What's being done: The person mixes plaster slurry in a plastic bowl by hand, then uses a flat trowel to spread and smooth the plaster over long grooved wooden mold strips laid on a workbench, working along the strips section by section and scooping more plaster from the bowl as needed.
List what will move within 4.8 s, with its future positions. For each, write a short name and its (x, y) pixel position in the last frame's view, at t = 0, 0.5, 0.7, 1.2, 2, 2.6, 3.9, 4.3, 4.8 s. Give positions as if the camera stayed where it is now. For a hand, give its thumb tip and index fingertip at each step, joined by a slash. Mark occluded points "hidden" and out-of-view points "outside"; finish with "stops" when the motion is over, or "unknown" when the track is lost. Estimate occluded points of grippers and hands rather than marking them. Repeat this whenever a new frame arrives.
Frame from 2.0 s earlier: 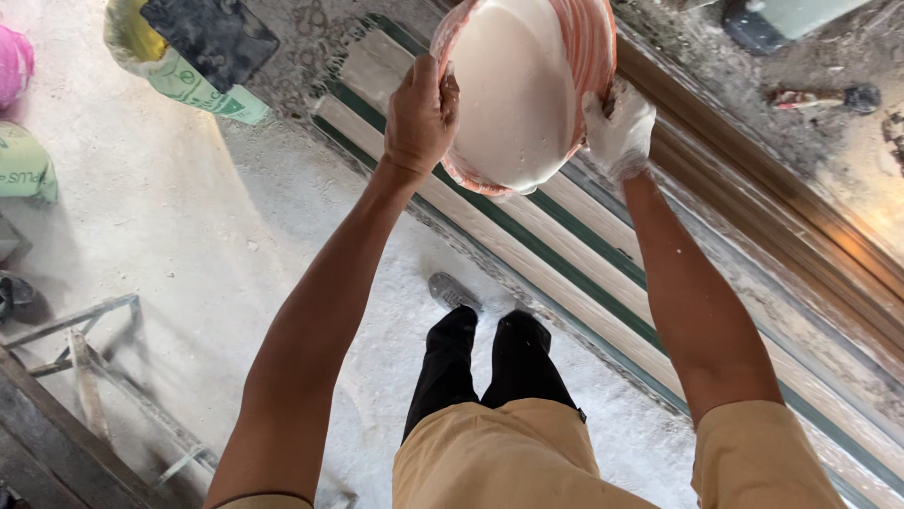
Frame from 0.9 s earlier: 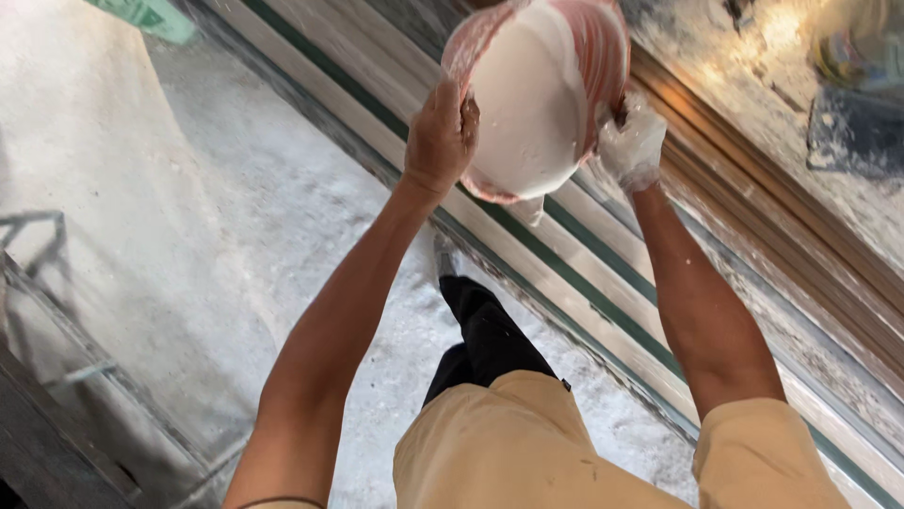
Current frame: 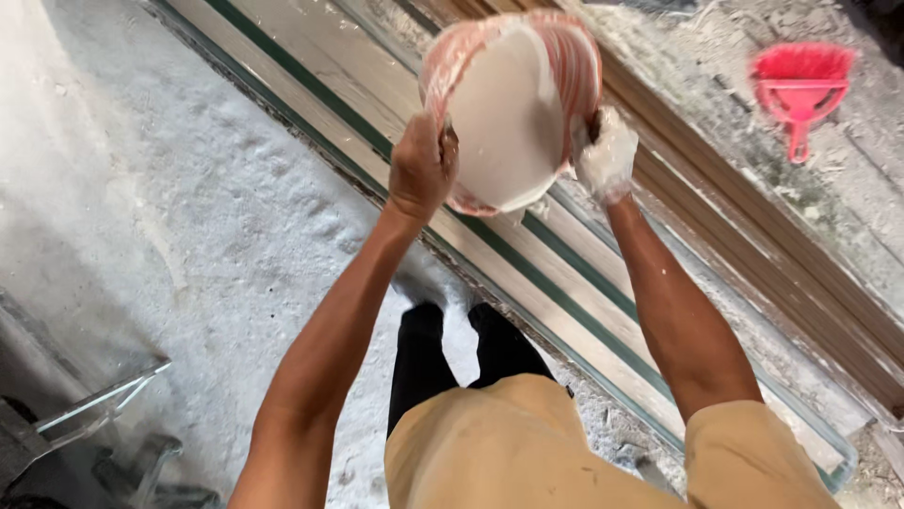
orange plastic bucket: (511, 110) (630, 219) (674, 255) (756, 335) (814, 394) (742, 354) outside outside outside
left hand: (443, 133)/(437, 128) (579, 245)/(577, 240) (626, 283)/(623, 279) (711, 370)/(709, 372) (776, 439)/(773, 444) (689, 387)/(685, 395) (262, 37)/(246, 35) outside outside
right hand: (578, 117)/(586, 125) (691, 214)/(701, 224) (734, 245)/(743, 256) (805, 327)/(815, 334) (860, 380)/(860, 391) (786, 351)/(786, 355) (402, 20)/(415, 37) outside outside

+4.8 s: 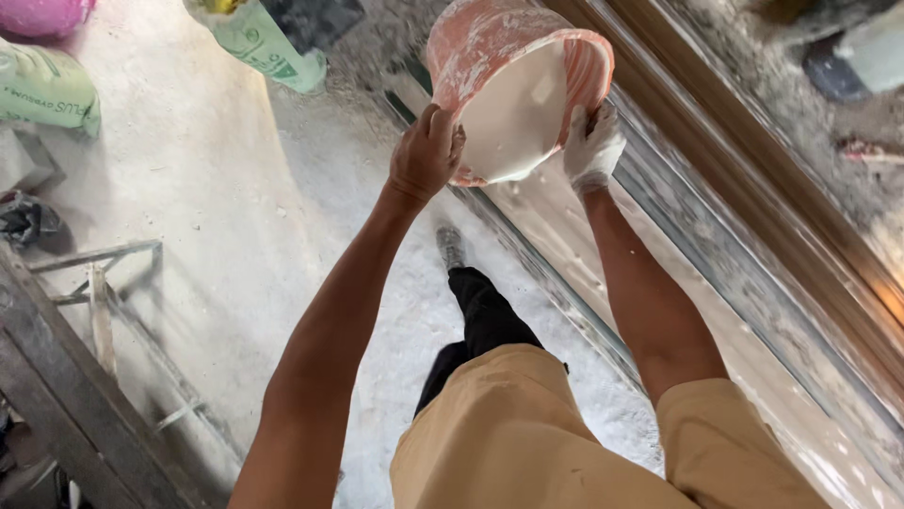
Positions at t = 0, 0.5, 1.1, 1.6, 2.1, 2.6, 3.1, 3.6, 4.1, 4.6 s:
orange plastic bucket: (517, 89) (435, 2) (435, 26) (550, 146) (714, 310) (865, 477) outside outside outside outside
left hand: (461, 127)/(448, 121) (367, 32)/(351, 29) (377, 78)/(364, 73) (496, 199)/(485, 201) (663, 370)/(657, 375) outside outside outside outside outside
right hand: (578, 102)/(586, 106) (498, 28)/(507, 42) (502, 54)/(508, 69) (606, 162)/(613, 176) (755, 318)/(755, 330) (895, 480)/(881, 485) outside outside outside outside

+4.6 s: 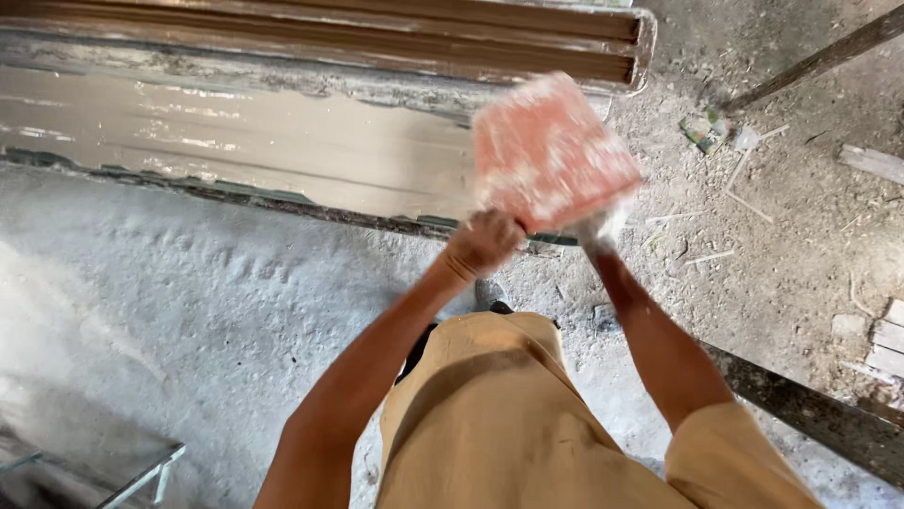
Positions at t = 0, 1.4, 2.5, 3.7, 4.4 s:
orange plastic bucket: (551, 153) (348, 50) outside outside outside
left hand: (513, 227)/(511, 228) (384, 84)/(357, 70) outside outside outside
right hand: (592, 177)/(605, 176) (337, 71)/(319, 69) outside outside outside

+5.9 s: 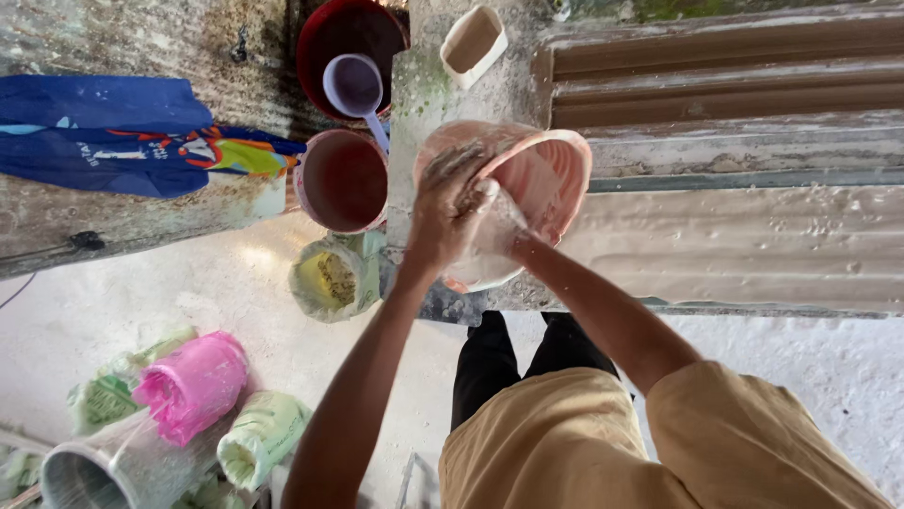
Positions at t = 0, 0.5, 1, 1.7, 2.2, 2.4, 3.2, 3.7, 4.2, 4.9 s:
orange plastic bucket: (506, 198) (504, 168) (457, 208) (496, 216) (506, 227) (502, 197) (467, 208) (482, 203) (489, 208) (498, 222)
left hand: (495, 185)/(489, 151) (454, 140)/(452, 115) (377, 207)/(380, 183) (433, 185)/(437, 151) (481, 221)/(483, 188) (456, 191)/(455, 156) (386, 199)/(392, 168) (401, 183)/(406, 156) (426, 185)/(431, 157) (447, 199)/(456, 173)
right hand: (474, 181)/(447, 173) (517, 209)/(509, 212) (798, 191)/(807, 180) (535, 237)/(529, 229) (456, 244)/(444, 238) (496, 218)/(487, 221) outside (486, 154)/(487, 159) (460, 168)/(462, 171) (484, 228)/(489, 209)

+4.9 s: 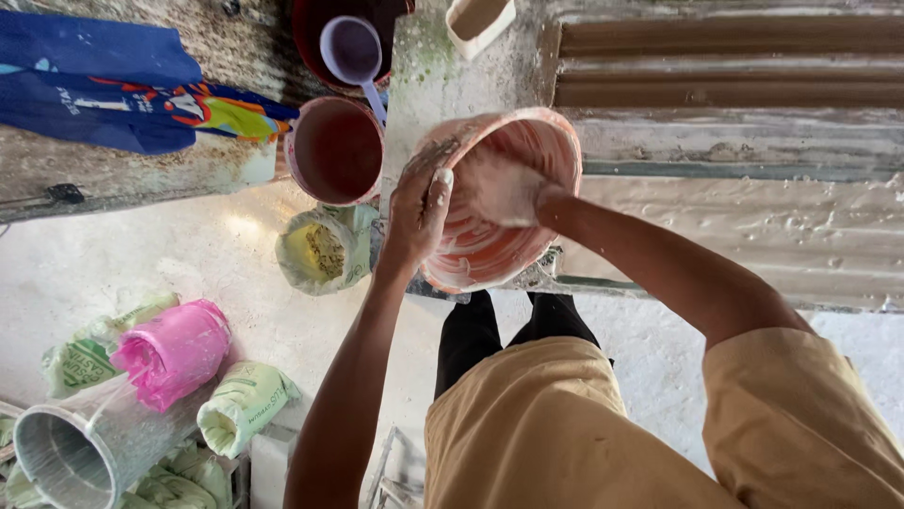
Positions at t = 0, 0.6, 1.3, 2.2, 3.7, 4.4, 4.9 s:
orange plastic bucket: (494, 198) (497, 197) (511, 207) (462, 178) (464, 166) (418, 171) (334, 150)
left hand: (445, 171)/(455, 146) (447, 168)/(458, 141) (493, 201)/(498, 172) (398, 149)/(391, 118) (404, 164)/(380, 138) (344, 192)/(325, 186) (278, 207)/(284, 191)
right hand: (478, 206)/(484, 187) (425, 207)/(425, 200) (456, 207)/(446, 185) (594, 174)/(606, 177) (589, 176)/(593, 187) (598, 185)/(587, 194) (622, 183)/(634, 196)

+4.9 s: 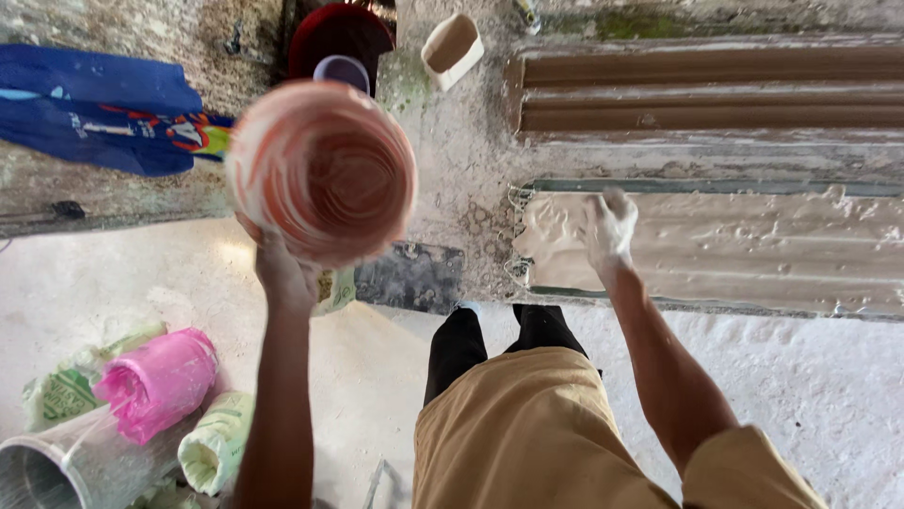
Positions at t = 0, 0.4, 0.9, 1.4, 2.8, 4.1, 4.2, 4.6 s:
orange plastic bucket: (322, 173) outside outside hidden hidden hidden hidden hidden
flat dark metal trowel plate: (408, 277) (408, 277) (408, 277) (408, 277) (359, 320) (452, 281) (444, 295) (481, 315)
left hand: (267, 224)/(274, 211) outside outside (361, 271)/(360, 288) (355, 327)/(346, 304) (452, 308)/(452, 294) (449, 329)/(446, 313) (494, 347)/(498, 339)
right hand: (588, 201)/(599, 212) (645, 259)/(657, 277) (665, 241)/(672, 263) (592, 204)/(594, 196) (537, 288)/(535, 289) (550, 278)/(552, 232) (541, 276)/(532, 230) (544, 257)/(516, 221)

